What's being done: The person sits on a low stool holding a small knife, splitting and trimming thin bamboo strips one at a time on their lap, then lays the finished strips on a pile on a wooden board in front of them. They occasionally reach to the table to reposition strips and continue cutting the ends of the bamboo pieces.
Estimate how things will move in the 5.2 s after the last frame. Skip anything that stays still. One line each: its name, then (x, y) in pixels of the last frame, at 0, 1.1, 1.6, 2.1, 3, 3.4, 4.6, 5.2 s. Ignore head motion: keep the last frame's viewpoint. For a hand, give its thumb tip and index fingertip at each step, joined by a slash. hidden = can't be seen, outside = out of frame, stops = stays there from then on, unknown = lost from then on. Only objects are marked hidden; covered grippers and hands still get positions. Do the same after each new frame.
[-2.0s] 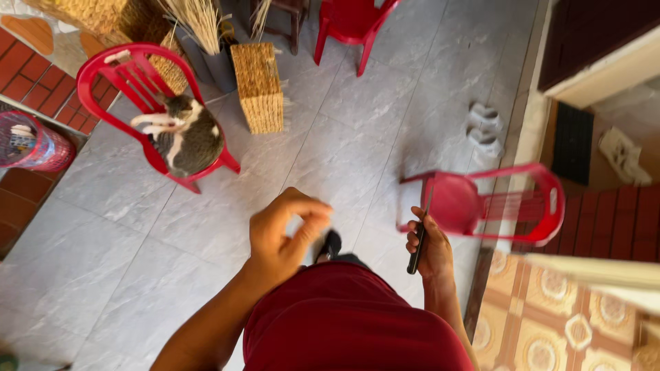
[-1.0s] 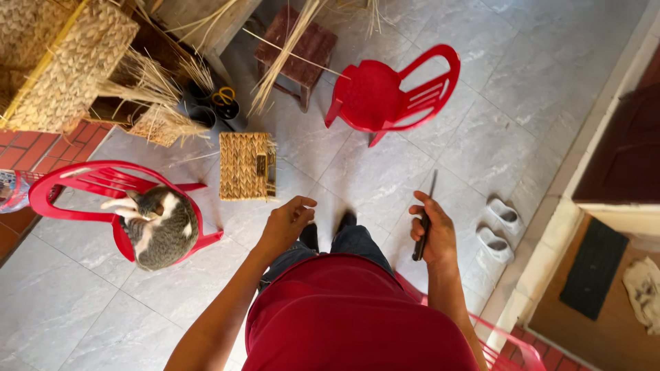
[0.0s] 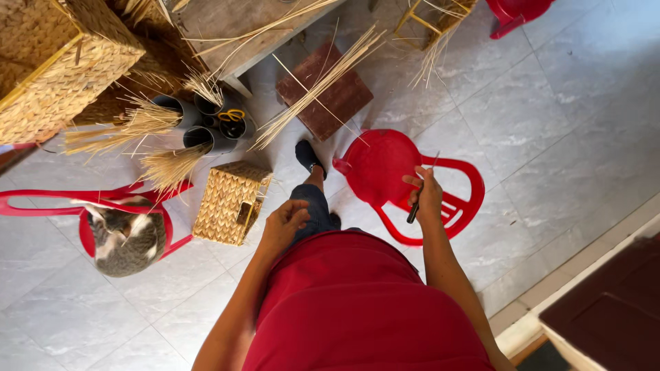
small black-handled knife: (420, 196) (360, 96) (365, 106) (347, 126) (328, 118) (350, 102) (356, 70) (357, 70)
left hand: (303, 210)/(306, 204) (295, 156)/(292, 151) (301, 159)/(300, 158) (290, 150)/(290, 152) (282, 149)/(282, 150) (282, 153)/(281, 153) (300, 39)/(299, 37) (284, 31)/(286, 27)
right hand: (431, 167)/(416, 166) (351, 70)/(341, 87) (357, 107)/(356, 114) (344, 131)/(340, 128) (327, 120)/(328, 115) (339, 99)/(337, 100) (350, 55)/(342, 61) (351, 55)/(343, 62)

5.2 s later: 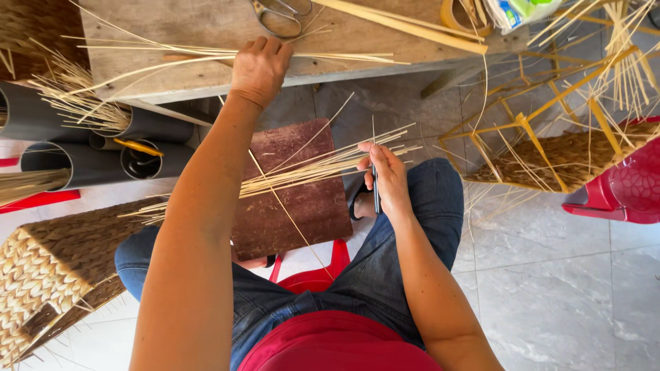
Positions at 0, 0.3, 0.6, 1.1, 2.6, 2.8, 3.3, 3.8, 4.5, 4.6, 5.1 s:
small black-handled knife: (374, 173) (373, 170) (374, 170) (374, 172) outside outside outside outside outside outside outside
long bamboo strip: hidden hidden (307, 9) (247, 136) outside outside outside outside outside outside outside
small bunch of thin bamboo slivers: (242, 55) (222, 56) (225, 309) stops
left hand: (284, 54)/(288, 50) (290, 32)/(295, 30) (316, 15)/(329, 5) (327, 115)/(336, 101) outside outside outside outside outside outside outside
right hand: (375, 147)/(360, 148) (373, 146)/(358, 146) (374, 144)/(359, 144) (373, 148)/(359, 144) outside outside outside outside outside outside outside

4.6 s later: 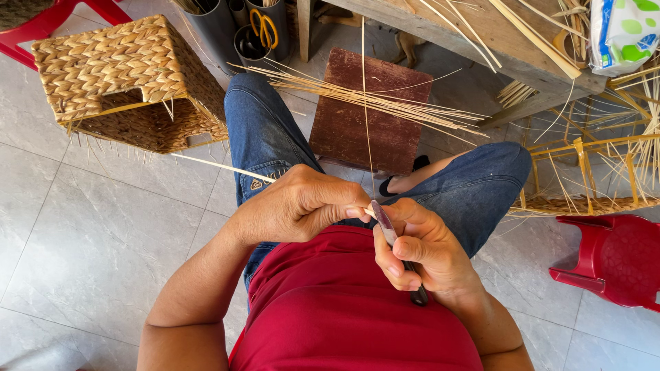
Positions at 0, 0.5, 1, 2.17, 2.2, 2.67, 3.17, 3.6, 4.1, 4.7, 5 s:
small black-handled knife: (397, 248) (393, 242) (387, 235) (390, 224) (392, 223) (430, 283) hidden hidden hidden (578, 262) (443, 251)
long bamboo strip: (276, 181) (261, 180) (250, 183) (263, 183) (265, 183) (320, 184) (329, 220) (328, 224) (314, 249) (384, 220) (400, 228)
left hand: (361, 218)/(368, 214) (357, 213)/(362, 208) (351, 210)/(355, 209) (368, 212)/(369, 207) (367, 209)/(370, 204) (377, 239)/(390, 234) (401, 342)/(393, 332) (375, 339)/(394, 328) (391, 325)/(405, 305) (380, 223)/(387, 218) (391, 228)/(397, 225)
right hand: (405, 241)/(380, 210) (399, 231)/(377, 210) (389, 222)/(378, 206) (396, 215)/(384, 202) (398, 214)/(386, 200) (433, 283)/(412, 256) (478, 359)/(452, 338) (520, 285)/(501, 270) unknown

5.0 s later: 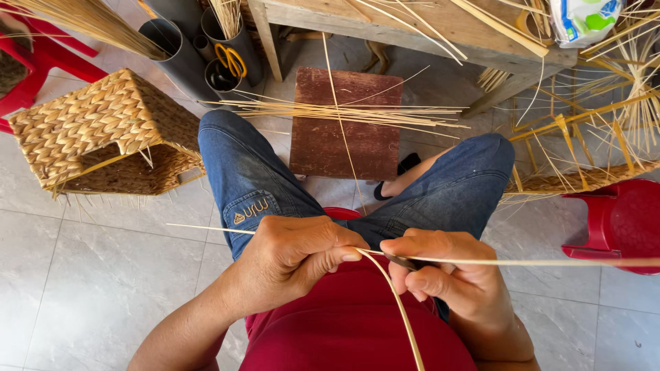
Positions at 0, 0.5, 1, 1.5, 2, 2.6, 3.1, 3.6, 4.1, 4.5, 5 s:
small black-handled knife: (410, 266) (443, 194) (402, 209) (405, 196) (416, 169) (398, 167) (412, 154) (383, 163) (395, 157) (374, 167) (393, 148)
long bamboo strip: (363, 250) (374, 191) (389, 178) (404, 167) (413, 140) (425, 130) (437, 120) (458, 122) (476, 100) (489, 111) (499, 83)
left hand: (351, 253)/(359, 248) (320, 208)/(321, 214) (337, 193)/(339, 195) (325, 186)/(328, 188) (341, 165)/(342, 168) (324, 149)/(331, 153) (343, 140)/(346, 143) (336, 145)/(342, 147) (345, 139)/(348, 142) (337, 147)/(341, 145) (336, 133)/(336, 123)
right hand: (415, 277)/(392, 244) (460, 197)/(432, 171) (404, 217)/(386, 171) (409, 187)/(388, 167) (416, 163)/(398, 135) (401, 159)/(383, 143) (409, 145)/(397, 122) (383, 155)/(371, 138) (391, 145)/(381, 129) (369, 158)/(359, 141) (387, 133)/(379, 119)

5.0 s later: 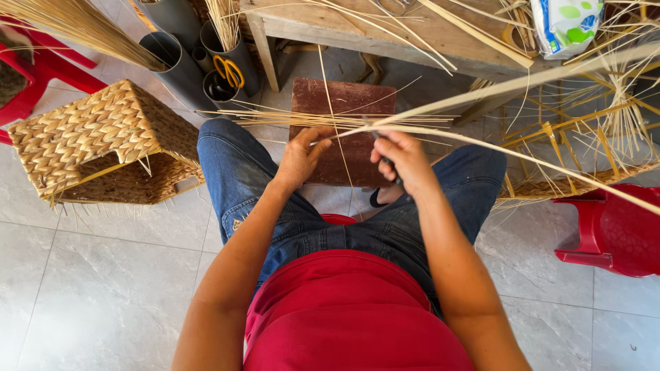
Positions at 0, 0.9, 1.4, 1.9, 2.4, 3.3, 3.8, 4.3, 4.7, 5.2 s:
small black-handled knife: (385, 157) (397, 147) (377, 138) (445, 115) (390, 183) (383, 186) (391, 144) (418, 162) (342, 205) (339, 214)
long bamboo strip: (485, 94) (331, 194) (315, 199) (298, 223) (308, 166) (220, 123) (238, 118) (336, 178) (302, 203) (263, 186)
thin split bamboo strip: hidden (379, 236) (312, 240) (373, 239) (303, 201) (364, 159) (376, 93) stops
left hand: (329, 142)/(329, 133) (352, 151)/(359, 154) (333, 169)/(343, 163) (307, 212)/(316, 206) (309, 162)/(318, 154) (220, 121)/(226, 110) (233, 140)/(236, 131) (295, 199)/(301, 193) (322, 185)/(332, 169) (325, 187)/(335, 177)
right hand: (379, 142)/(371, 128) (385, 127)/(373, 104) (368, 139)/(381, 108) (439, 115)/(441, 101) (379, 148)/(371, 147) (367, 168)/(365, 170) (377, 125)/(379, 123) (398, 143)/(394, 138) (317, 200)/(326, 194) (345, 220)/(323, 204)

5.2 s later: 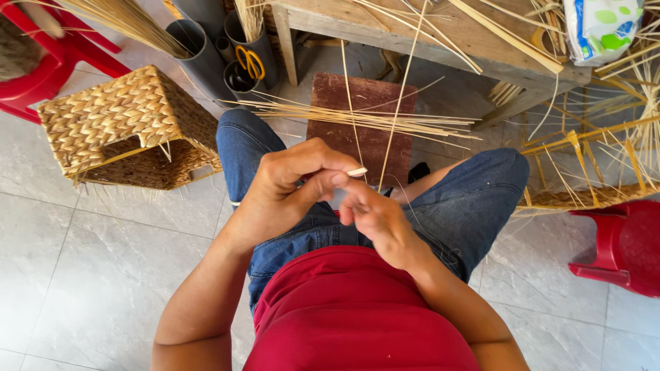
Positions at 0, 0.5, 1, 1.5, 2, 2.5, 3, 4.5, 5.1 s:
small black-handled knife: (356, 209) (388, 253) (376, 256) (380, 256) (377, 265) (379, 265) (379, 265) (379, 262) (379, 257)
long bamboo strip: (284, 175) (267, 163) (289, 171) (282, 171) (273, 171) stops
left hand: (346, 180)/(356, 170) (338, 207)/(346, 201) (342, 215)/(347, 206) (346, 216)/(350, 210) (342, 236)/(344, 221) (341, 240)/(343, 225) (340, 240)/(340, 230) (345, 237)/(348, 223) (348, 229)/(346, 219)
right hand: (362, 215)/(340, 198) (389, 251)/(364, 200) (379, 252)/(358, 205) (382, 253)/(363, 212) (375, 259)/(351, 224) (377, 260)/(355, 231) (379, 260)/(357, 231) (382, 259)/(363, 232) (382, 250)/(365, 225)

